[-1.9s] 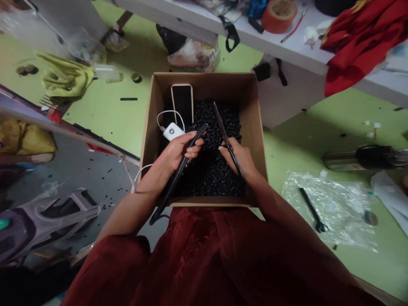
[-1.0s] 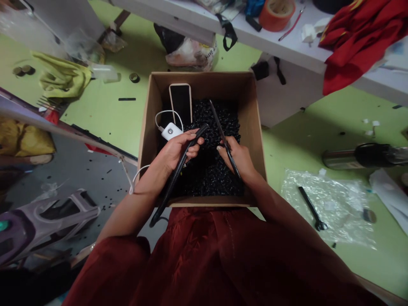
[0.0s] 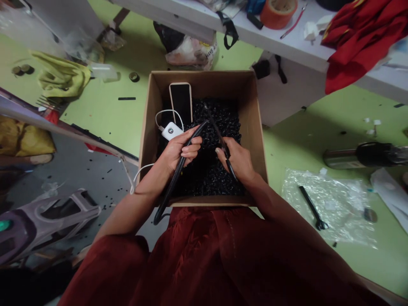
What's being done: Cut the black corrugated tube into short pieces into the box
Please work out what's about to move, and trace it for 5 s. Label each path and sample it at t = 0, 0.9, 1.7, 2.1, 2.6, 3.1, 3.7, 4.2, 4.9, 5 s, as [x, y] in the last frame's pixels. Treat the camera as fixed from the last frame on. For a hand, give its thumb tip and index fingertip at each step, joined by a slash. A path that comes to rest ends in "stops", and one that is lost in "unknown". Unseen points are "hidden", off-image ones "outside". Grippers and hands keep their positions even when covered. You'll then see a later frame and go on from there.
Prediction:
long black corrugated tube: [178, 170] [177, 189] [176, 191] [180, 195] [170, 207] [155, 202] [163, 182] [159, 187] stops
large black-handled scissors: [224, 144] [231, 136] [229, 138] [231, 136] [237, 132] [227, 140] [241, 138] [232, 156] [226, 159] [226, 159]
left hand: [195, 130]/[203, 126] [215, 145]/[212, 136] [217, 154]/[215, 138] [224, 158]/[221, 147] [205, 177]/[206, 186] [202, 178]/[205, 176] [204, 151]/[206, 145] [198, 146]/[201, 136] [201, 150]/[204, 140] [201, 150]/[204, 141]
right hand: [218, 150]/[218, 142] [220, 144]/[221, 141] [217, 143]/[218, 143] [218, 148]/[220, 140] [222, 147]/[224, 136] [217, 156]/[218, 147] [228, 146]/[230, 140] [222, 169]/[223, 158] [216, 173]/[216, 161] [216, 173]/[216, 160]

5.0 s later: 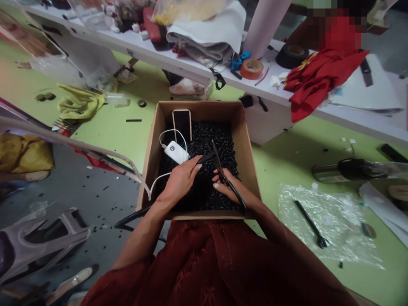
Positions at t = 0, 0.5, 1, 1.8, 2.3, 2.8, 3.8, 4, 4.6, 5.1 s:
left hand: [200, 165]/[202, 157] [203, 168]/[205, 159] [200, 171]/[202, 164] [196, 168]/[194, 159] [195, 166]/[195, 157] [195, 164]/[195, 156] [198, 167]/[201, 159] stops
right hand: [213, 185]/[213, 174] [218, 179]/[217, 177] [221, 181]/[220, 179] [221, 178]/[219, 175] [222, 175]/[220, 174] [219, 179]/[218, 173] [215, 183]/[214, 176] [215, 183]/[214, 176] [218, 180]/[217, 178] [221, 181]/[219, 180]

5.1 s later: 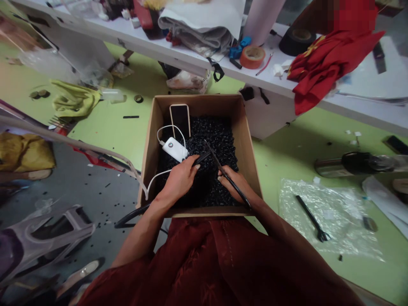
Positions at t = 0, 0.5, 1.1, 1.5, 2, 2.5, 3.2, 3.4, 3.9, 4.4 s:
left hand: [197, 166]/[201, 157] [198, 166]/[200, 158] [196, 166]/[197, 155] [195, 165]/[195, 157] [196, 162]/[199, 156] [194, 162]/[194, 152] [196, 164]/[197, 154] [197, 164]/[198, 156] [199, 166]/[201, 158] [200, 167]/[202, 159]
right hand: [221, 178]/[219, 176] [221, 178]/[219, 177] [223, 173]/[222, 173] [215, 181]/[214, 184] [221, 172]/[218, 172] [215, 180]/[215, 169] [213, 183]/[212, 172] [212, 183]/[211, 171] [214, 179]/[212, 173] [217, 179]/[216, 176]

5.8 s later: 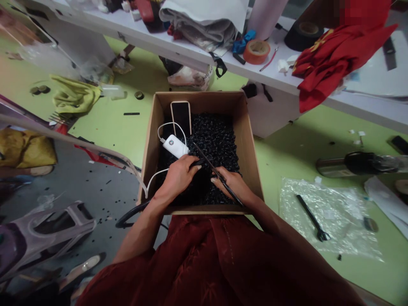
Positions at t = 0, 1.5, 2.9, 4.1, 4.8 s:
long black corrugated tube: [158, 196] [202, 192] [189, 185] [180, 192] [173, 199]
large black-handled scissors: [217, 173] [237, 162] [232, 161] [233, 161] [224, 169]
left hand: [198, 166]/[200, 162] [219, 149]/[222, 153] [211, 159]/[213, 158] [204, 150]/[206, 150] [204, 156]/[207, 151]
right hand: [213, 180]/[211, 175] [228, 167]/[228, 164] [223, 167]/[225, 161] [224, 166]/[226, 160] [219, 174]/[217, 173]

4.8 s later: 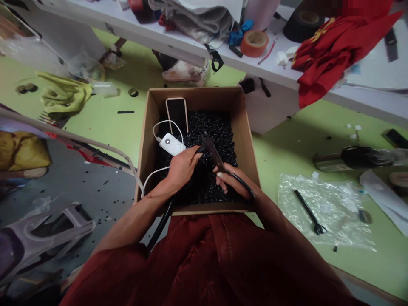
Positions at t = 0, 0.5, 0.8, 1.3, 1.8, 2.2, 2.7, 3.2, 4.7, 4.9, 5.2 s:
long black corrugated tube: [171, 201] [179, 187] [177, 190] [175, 192] [174, 193] [174, 194] [174, 194] [174, 193] [176, 190] [176, 189] [178, 193]
large black-handled scissors: [222, 167] [227, 165] [225, 165] [226, 166] [225, 166] [225, 165] [229, 161] [229, 160] [215, 189] [216, 187] [221, 178]
left hand: [201, 155]/[204, 150] [200, 144]/[205, 149] [205, 149]/[206, 154] [206, 154]/[206, 159] [206, 156]/[206, 160] [204, 155]/[205, 160] [204, 157]/[204, 160] [204, 154]/[204, 159] [203, 150]/[205, 154] [203, 149]/[205, 154] [210, 157]/[213, 161]
right hand: [218, 173]/[215, 172] [218, 171]/[218, 162] [216, 174]/[217, 163] [218, 172]/[218, 167] [222, 172]/[220, 169] [224, 171]/[221, 170] [224, 167]/[223, 163] [223, 166]/[226, 161] [213, 190]/[214, 185] [213, 189]/[215, 184] [217, 179]/[219, 174]

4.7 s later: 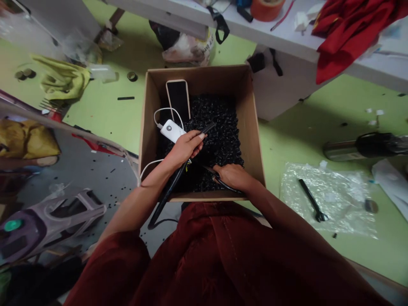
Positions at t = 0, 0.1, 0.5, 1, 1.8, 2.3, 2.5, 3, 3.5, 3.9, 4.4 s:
long black corrugated tube: [177, 176] [176, 175] [178, 179] [200, 191] [199, 185] [181, 170] [179, 170] [179, 166] [172, 167] [164, 167] [168, 168]
large black-handled scissors: [217, 176] [218, 174] [223, 165] [230, 179] [224, 150] [231, 144] [227, 145] [220, 152] [220, 157] [220, 160] [226, 149]
left hand: [204, 135]/[206, 140] [204, 134]/[206, 140] [211, 142]/[214, 147] [240, 166]/[237, 175] [232, 158]/[231, 166] [204, 127]/[207, 119] [201, 128]/[204, 121] [201, 128]/[199, 124] [199, 129]/[192, 134] [194, 133]/[189, 136] [194, 126]/[190, 131]
right hand: [214, 177]/[215, 173] [215, 176]/[216, 171] [219, 166]/[221, 162] [225, 169]/[221, 171] [225, 156]/[224, 158] [225, 148]/[222, 146] [223, 151]/[218, 148] [216, 160]/[214, 154] [218, 164]/[212, 163] [220, 166]/[213, 167] [222, 156]/[218, 154]

